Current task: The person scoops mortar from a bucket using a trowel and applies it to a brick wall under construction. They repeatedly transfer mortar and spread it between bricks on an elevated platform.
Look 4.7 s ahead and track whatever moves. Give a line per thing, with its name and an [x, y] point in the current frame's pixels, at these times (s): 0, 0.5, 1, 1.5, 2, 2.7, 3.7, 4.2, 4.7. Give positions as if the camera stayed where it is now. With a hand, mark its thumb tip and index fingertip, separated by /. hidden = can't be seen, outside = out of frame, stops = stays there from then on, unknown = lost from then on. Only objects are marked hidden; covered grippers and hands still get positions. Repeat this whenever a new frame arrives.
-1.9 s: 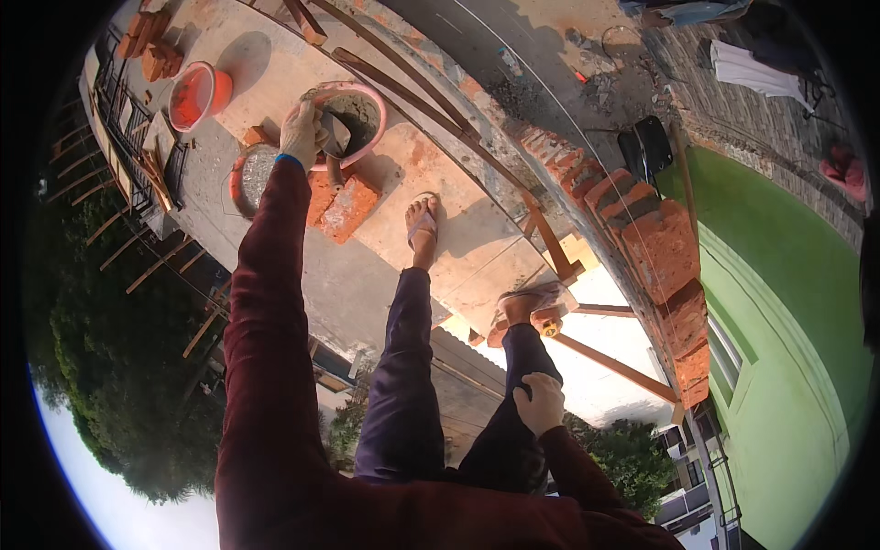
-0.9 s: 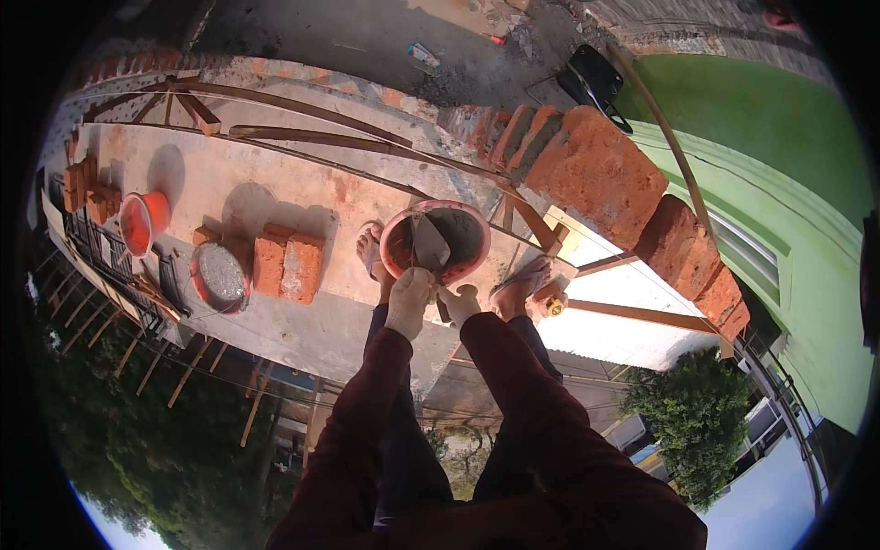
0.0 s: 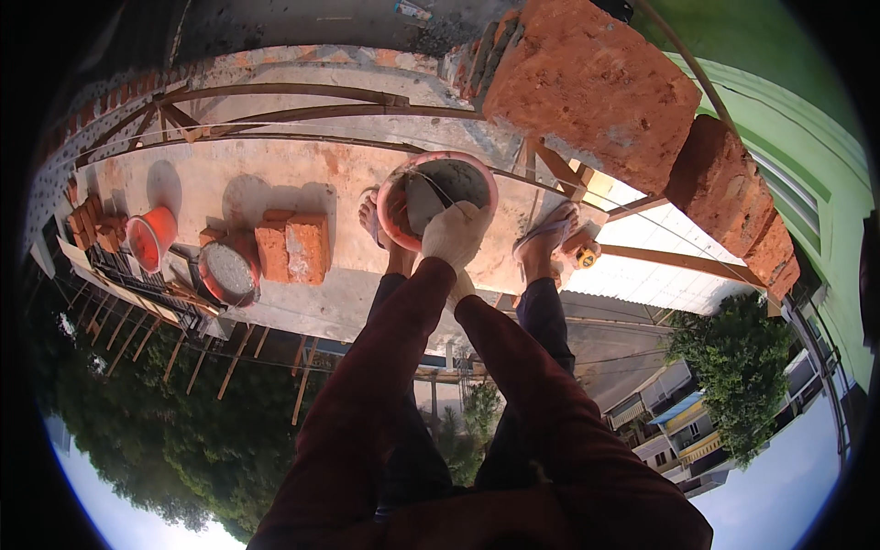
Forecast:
red plastic bucket with dark mortar: [437, 201] [452, 204] [435, 214] [429, 230] [383, 293] [445, 414] [496, 488] [465, 494] [460, 502]
steel trowel with wooden handle: [425, 209] [460, 206] [454, 207] [484, 281] outside outside hidden outside outside
left hand: [483, 218]/[474, 219] [455, 182]/[454, 148] [425, 180]/[421, 161] [381, 234]/[380, 228] [339, 332]/[335, 320] [381, 452]/[370, 420] [426, 522]/[412, 489] [414, 520]/[398, 492] [417, 526]/[406, 500]
right hand: [423, 275]/[422, 265] [463, 254]/[469, 237] [442, 248]/[449, 245] [475, 297]/[478, 288] [497, 379]/[495, 359] [527, 434]/[540, 395] [621, 548]/outside [607, 532]/[600, 524] [637, 490]/[626, 470]

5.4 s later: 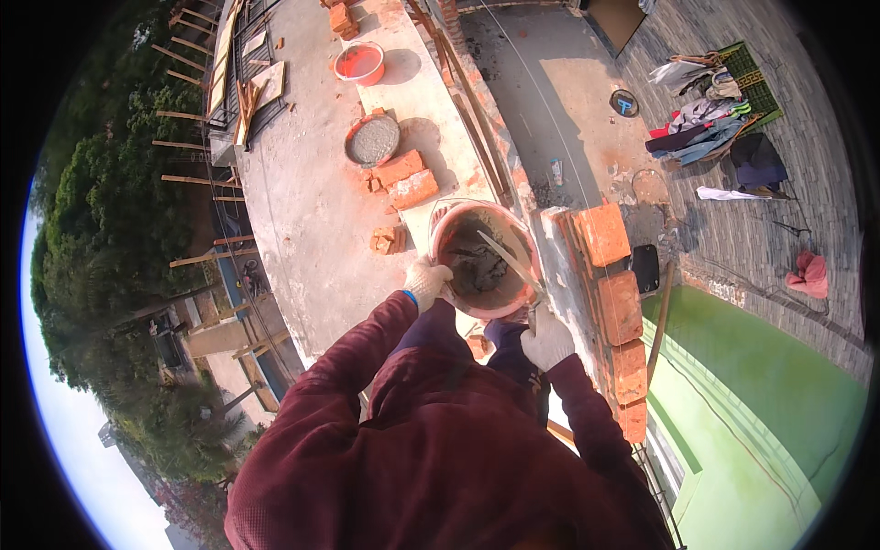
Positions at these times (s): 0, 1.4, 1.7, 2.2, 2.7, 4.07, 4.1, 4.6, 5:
red plastic bucket with dark mortar: [484, 258] [339, 290] [360, 317] [348, 297] [299, 222] [336, 115] [338, 113] [342, 109] [347, 112]
steel trowel with wooden handle: [517, 269] [548, 243] [564, 221] [497, 150] [436, 88] [377, 63] [377, 61] [364, 60] [369, 66]
left hand: [448, 271]/[448, 261] [339, 317]/[339, 317] [370, 345]/[376, 342] [362, 325]/[361, 326] [298, 250]/[292, 245] [326, 128]/[320, 126] [326, 127]/[321, 125] [335, 120]/[330, 120] [339, 124]/[334, 123]
right hand: [531, 328]/[539, 315] [550, 289]/[558, 273] [570, 268]/[571, 257] [516, 184]/[520, 176] [456, 90]/[462, 83] [385, 58]/[389, 56] [385, 57]/[388, 55] [379, 46]/[377, 47] [386, 51]/[385, 52]

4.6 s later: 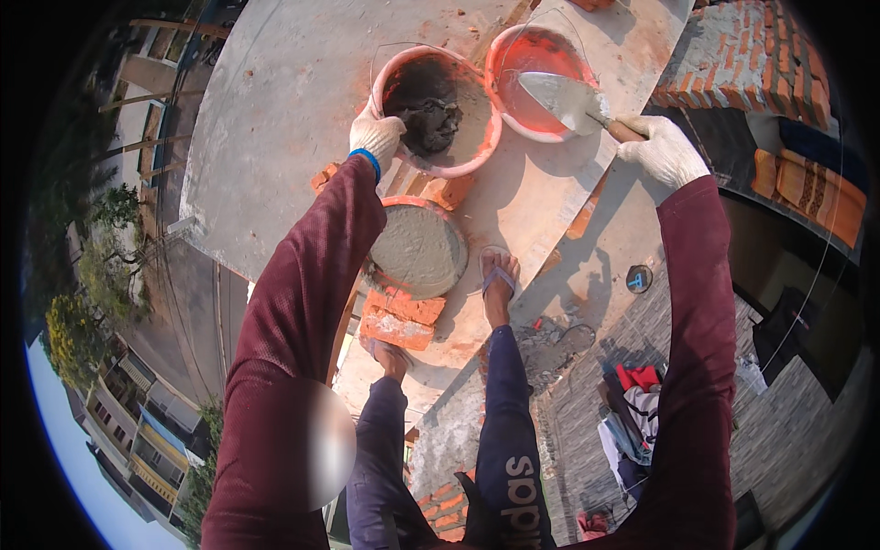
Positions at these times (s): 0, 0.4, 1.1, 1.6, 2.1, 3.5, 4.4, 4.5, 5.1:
red plastic bucket with dark mortar: [436, 111] [438, 120] [424, 135] [439, 132] [445, 121] [200, 378] [363, 425] [388, 417] [453, 373]
steel trowel with wooden handle: [575, 107] [563, 122] [445, 153] [573, 103] [562, 111] [576, 524] [470, 500] [446, 487] [479, 380]
left hand: [402, 125]/[398, 100] [402, 130]/[399, 109] [390, 151]/[388, 130] [407, 149]/[402, 126] [410, 137]/[398, 107] [193, 406]/[191, 412] [319, 438]/[328, 418] [343, 424]/[358, 404] [450, 361]/[458, 348]
right hand: [624, 150]/[615, 123] [617, 171]/[609, 145] [467, 179]/[465, 176] [607, 152]/[607, 134] [633, 178]/[616, 142] outside/[541, 540] [435, 520]/[444, 511] [423, 509]/[433, 501] [464, 399]/[471, 393]

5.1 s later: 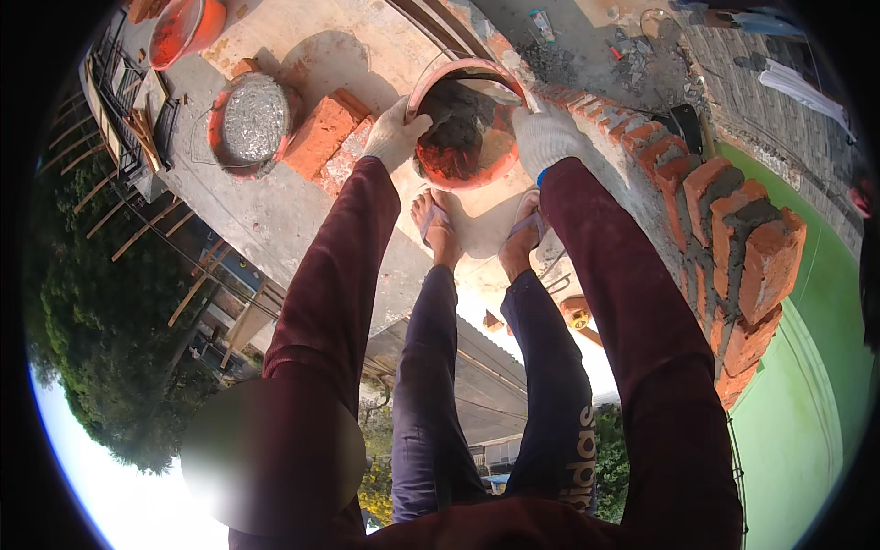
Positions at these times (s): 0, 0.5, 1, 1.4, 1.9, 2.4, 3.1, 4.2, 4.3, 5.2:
red plastic bucket with dark mortar: [467, 124] [465, 123] [476, 108] [490, 104] [499, 108] [474, 96] [503, 123] [471, 105] [473, 108] [493, 123]
steel trowel with wooden handle: [506, 96] [458, 153] [507, 117] [494, 128] [534, 78] [486, 119] [547, 88] [449, 136] [464, 130] [514, 127]
left hand: [427, 117]/[429, 101] [417, 125]/[411, 117] [438, 83]/[438, 80] [461, 70]/[453, 60] [489, 59]/[489, 50] [432, 45]/[439, 41] [505, 81]/[510, 65] [417, 75]/[425, 62] [427, 71]/[438, 65] [477, 89]/[484, 69]
right hand: [529, 133]/[531, 120] [462, 192]/[467, 189] [547, 176]/[550, 159] [507, 176]/[512, 162] [552, 113]/[556, 107] [526, 154]/[526, 142] [569, 142]/[565, 114] [477, 152]/[468, 157] [501, 149]/[480, 157] [531, 137]/[533, 161]

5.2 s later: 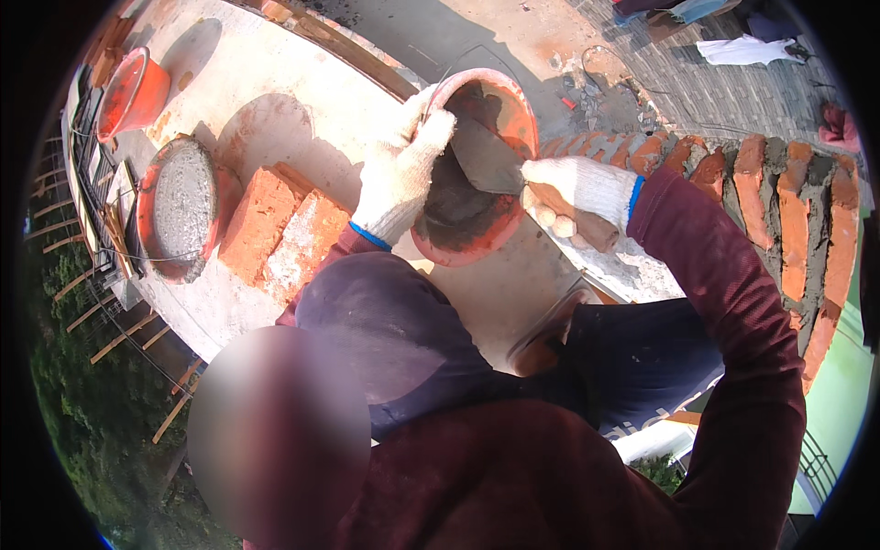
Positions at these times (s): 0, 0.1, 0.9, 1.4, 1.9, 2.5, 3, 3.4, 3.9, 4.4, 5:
red plastic bucket with dark mortar: [472, 166] [475, 164] [479, 167] [478, 166] [535, 146] [788, 323] [760, 353] [644, 369] [560, 306] [604, 366] [574, 359]
steel trowel with wooden handle: [500, 168] [487, 190] [529, 152] [470, 207] [550, 214] hidden [840, 303] [796, 451] [821, 326] [807, 328] [801, 313]
left hand: [443, 117]/[445, 96] [447, 117]/[449, 93] [465, 118]/[460, 88] [453, 116]/[450, 104] [436, 122]/[419, 59] [794, 386]/[776, 261] [772, 435]/[772, 273] [592, 438]/[602, 360] [502, 340]/[501, 326] [546, 409]/[552, 397] [509, 410]/[516, 384]
right hand: [528, 175]/[535, 211] [514, 206]/[522, 239] [572, 190]/[570, 181] [524, 244]/[519, 241] [632, 314]/[628, 291] unknown

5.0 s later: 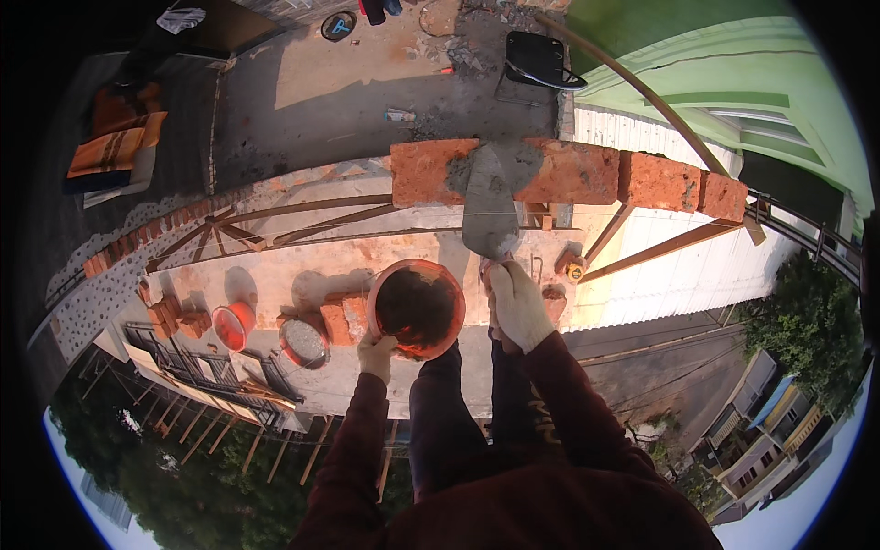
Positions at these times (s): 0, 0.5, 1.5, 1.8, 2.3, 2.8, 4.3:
red plastic bucket with dark mortar: [415, 308] [419, 308] [413, 329] [422, 333] [430, 351] [400, 377] [431, 392]
steel trowel with wooden handle: [491, 214] [623, 260] [638, 247] [577, 217] [461, 346] [435, 329] [441, 400]
left hand: [393, 336]/[390, 329] [397, 339]/[393, 329] [391, 359]/[386, 344] [394, 367]/[390, 351] [392, 379]/[388, 372] [358, 396]/[350, 400] [384, 412]/[370, 423]
right hand: [502, 270]/[498, 276] [632, 319]/[642, 317] [651, 288]/[651, 264] [582, 249]/[580, 227] [531, 368]/[527, 353] [476, 369]/[471, 351] [500, 437]/[498, 422]

